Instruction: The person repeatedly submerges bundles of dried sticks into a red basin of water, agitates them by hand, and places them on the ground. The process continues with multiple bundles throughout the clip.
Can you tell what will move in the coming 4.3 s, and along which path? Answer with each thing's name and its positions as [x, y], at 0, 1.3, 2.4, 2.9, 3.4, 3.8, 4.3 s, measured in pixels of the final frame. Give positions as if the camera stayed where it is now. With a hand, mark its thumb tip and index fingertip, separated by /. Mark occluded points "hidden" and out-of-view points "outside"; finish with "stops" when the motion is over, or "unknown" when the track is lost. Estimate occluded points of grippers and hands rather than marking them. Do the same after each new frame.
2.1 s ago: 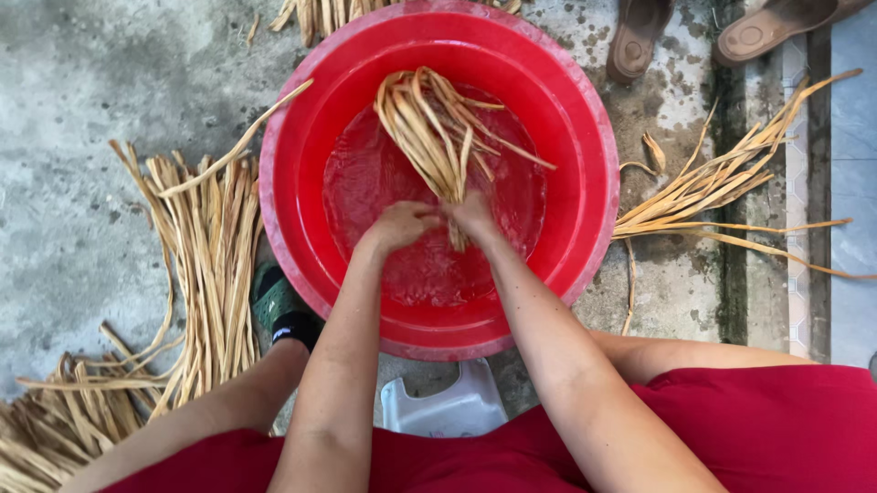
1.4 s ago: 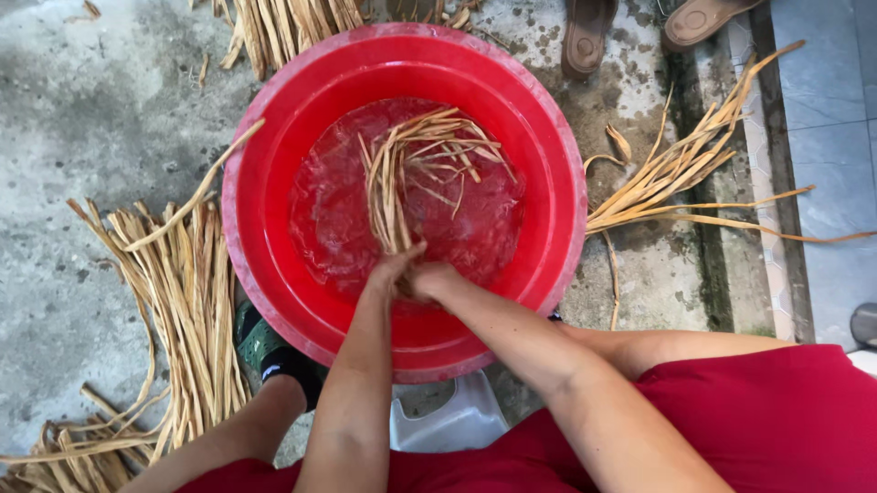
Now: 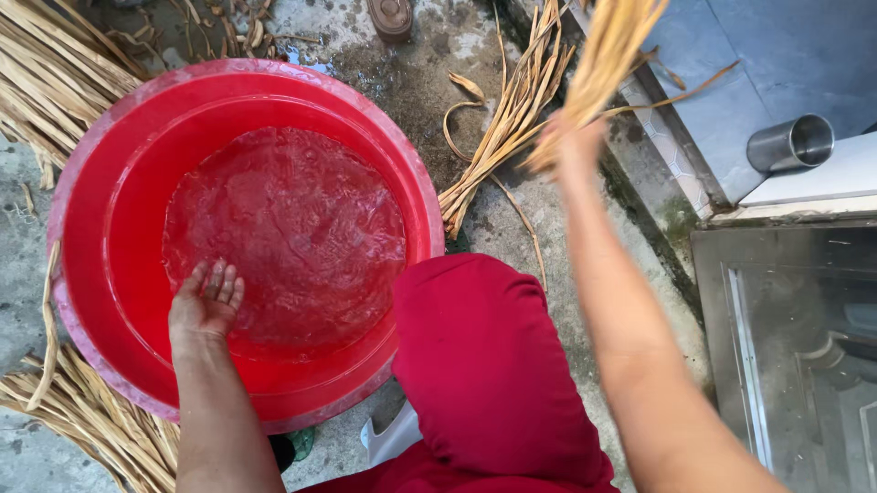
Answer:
bundle of dried tan stalks: hidden hidden [88, 445] outside outside [234, 196] [325, 294]
left hand: [194, 274]/[204, 263] outside [143, 437]/[98, 459] outside outside [250, 194]/[246, 186] [340, 286]/[338, 282]
right hand: [562, 113]/[566, 111] [287, 135]/[273, 96] [210, 307]/[207, 295] [225, 298]/[221, 288] [108, 308]/[109, 284] [225, 121]/[217, 109] [341, 228]/[339, 226]

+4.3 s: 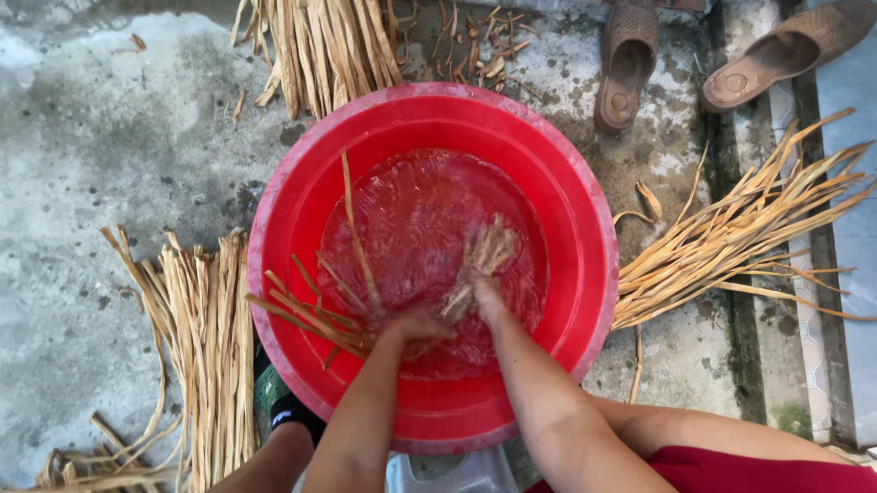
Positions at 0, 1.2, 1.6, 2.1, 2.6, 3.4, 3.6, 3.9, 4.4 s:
bundle of dried tan stalks: [425, 326] [448, 330] [424, 356] [419, 358] [446, 335] [462, 250] [489, 203] [542, 177] [449, 265]
left hand: [451, 333]/[443, 323] [439, 249]/[441, 242] [396, 240]/[418, 222] [398, 244]/[412, 229] [429, 238]/[458, 242] [472, 276]/[453, 245] [511, 248]/[486, 223] [426, 210]/[493, 191] [438, 222]/[439, 226]
right hand: [468, 273]/[465, 269] [448, 236]/[451, 240] [392, 249]/[416, 235] [390, 260]/[408, 234] [463, 230]/[457, 227] [450, 227]/[454, 222] [516, 143]/[533, 129] [617, 133]/[625, 121] [481, 234]/[490, 222]

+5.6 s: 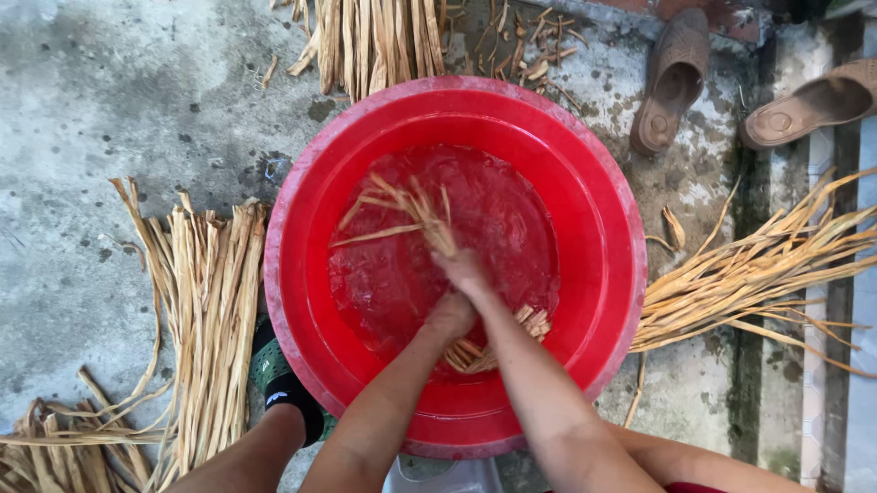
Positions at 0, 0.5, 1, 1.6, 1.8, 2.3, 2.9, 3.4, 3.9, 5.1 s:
bundle of dried tan stalks: [466, 349] [433, 331] [440, 343] [442, 331] [441, 326] [413, 293] [415, 260] [398, 240] [396, 231] [414, 230]
left hand: [469, 312]/[461, 309] [400, 215]/[434, 201] [402, 223]/[423, 207] [439, 237]/[441, 227] [421, 227]/[450, 229] [406, 183]/[403, 172] [401, 252]/[414, 226] [383, 223]/[416, 245] [406, 220]/[403, 217] [442, 283]/[437, 277]
right hand: [435, 254]/[446, 257] [409, 238]/[427, 201] [411, 247]/[410, 216] [454, 226]/[456, 220] [412, 218]/[412, 194] [407, 262]/[412, 235] [401, 260]/[416, 233] [394, 245]/[383, 239] [429, 297]/[448, 266] [438, 301]/[438, 291]

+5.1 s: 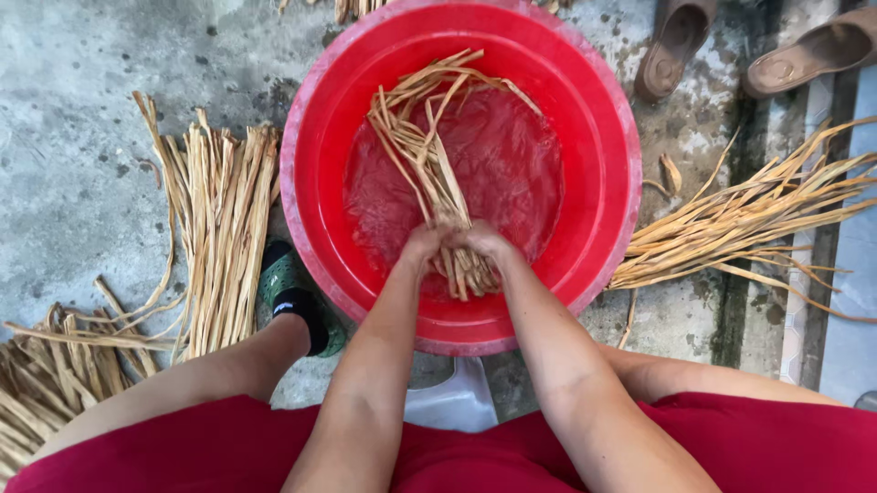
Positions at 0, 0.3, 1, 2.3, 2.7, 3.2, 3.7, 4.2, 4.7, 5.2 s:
bundle of dried tan stalks: [428, 171] [460, 134] [463, 153] [509, 111] [671, 101] [845, 260] [728, 210] [739, 223] [761, 238] [722, 224]
left hand: [451, 220]/[447, 219] [453, 184]/[454, 178] [483, 204]/[468, 204] [389, 24]/[392, 30] [363, 62]/[379, 67] [363, 99]/[367, 94] [354, 139]/[357, 135] [301, 148]/[306, 143] [300, 159]/[306, 153] [301, 162]/[306, 155]
right hand: [446, 242]/[446, 235] [460, 200]/[458, 189] [443, 239]/[444, 226] [672, 190]/[675, 177] [832, 222]/[842, 192] [747, 298]/[746, 297] [623, 258]/[624, 259] [641, 266]/[647, 268] [666, 266]/[685, 273] [617, 264]/[636, 277]

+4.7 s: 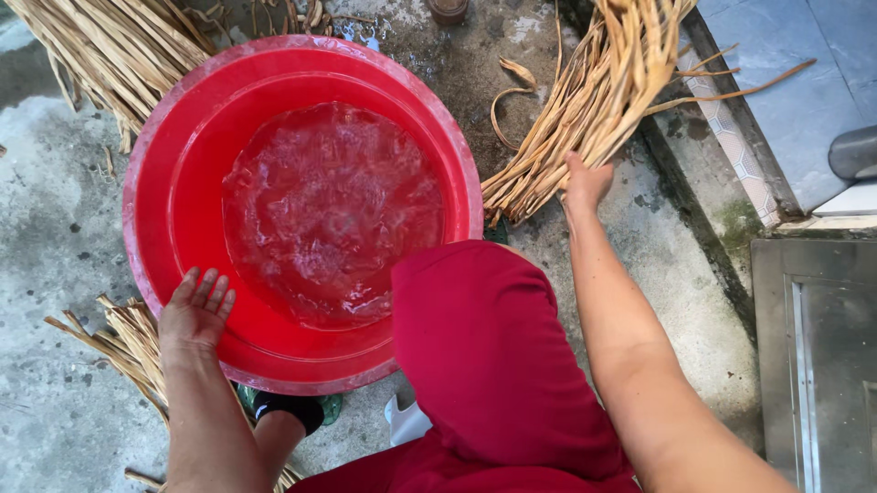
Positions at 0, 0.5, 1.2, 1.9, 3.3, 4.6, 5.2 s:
bundle of dried tan stalks: [630, 75] [598, 83] hidden hidden hidden hidden hidden
bundle of dried tan stalks: hidden hidden hidden [140, 383] outside [34, 141] [383, 250]
left hand: [188, 279]/[196, 269] [193, 280]/[200, 270] [150, 391]/[133, 417] [181, 401]/[154, 415] outside/[16, 346] [102, 180]/[66, 130] [394, 251]/[388, 249]
right hand: [569, 156]/[592, 149] [534, 179]/[560, 178] [354, 102]/[335, 80] [298, 285]/[293, 271] outside [179, 152]/[117, 105] [381, 183]/[389, 185]

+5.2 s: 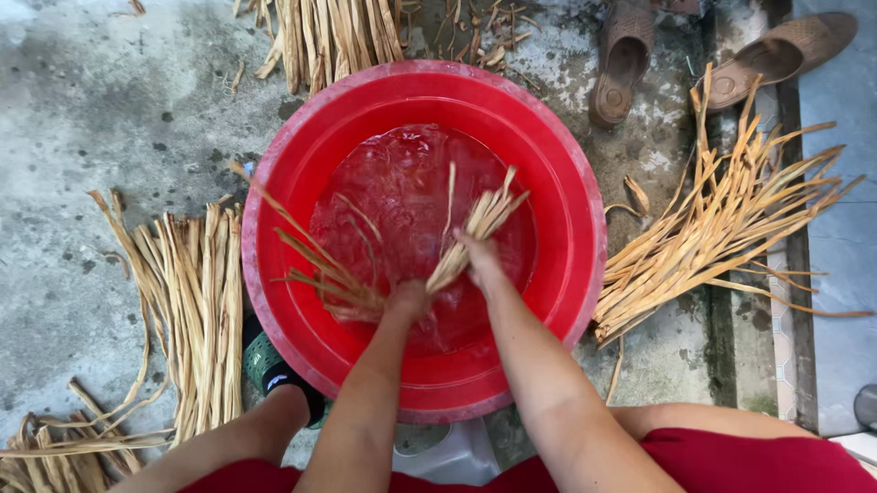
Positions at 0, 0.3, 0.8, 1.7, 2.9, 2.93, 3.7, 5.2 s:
bundle of dried tan stalks: [425, 290] [429, 310] [445, 273] [453, 262] [434, 227] [433, 221] [383, 232] [367, 232]
left hand: [434, 295]/[425, 290] [442, 319]/[441, 325] [433, 217]/[414, 199] [413, 186]/[439, 181] [371, 197]/[375, 199] [370, 199]/[376, 201] [411, 220]/[425, 220] [399, 233]/[412, 232]
right hand: [457, 232]/[460, 235] [458, 235]/[454, 237] [443, 197]/[430, 204] [443, 174]/[450, 155] [461, 239]/[460, 232] [461, 234]/[460, 227] [411, 261]/[412, 253] [393, 240]/[393, 242]

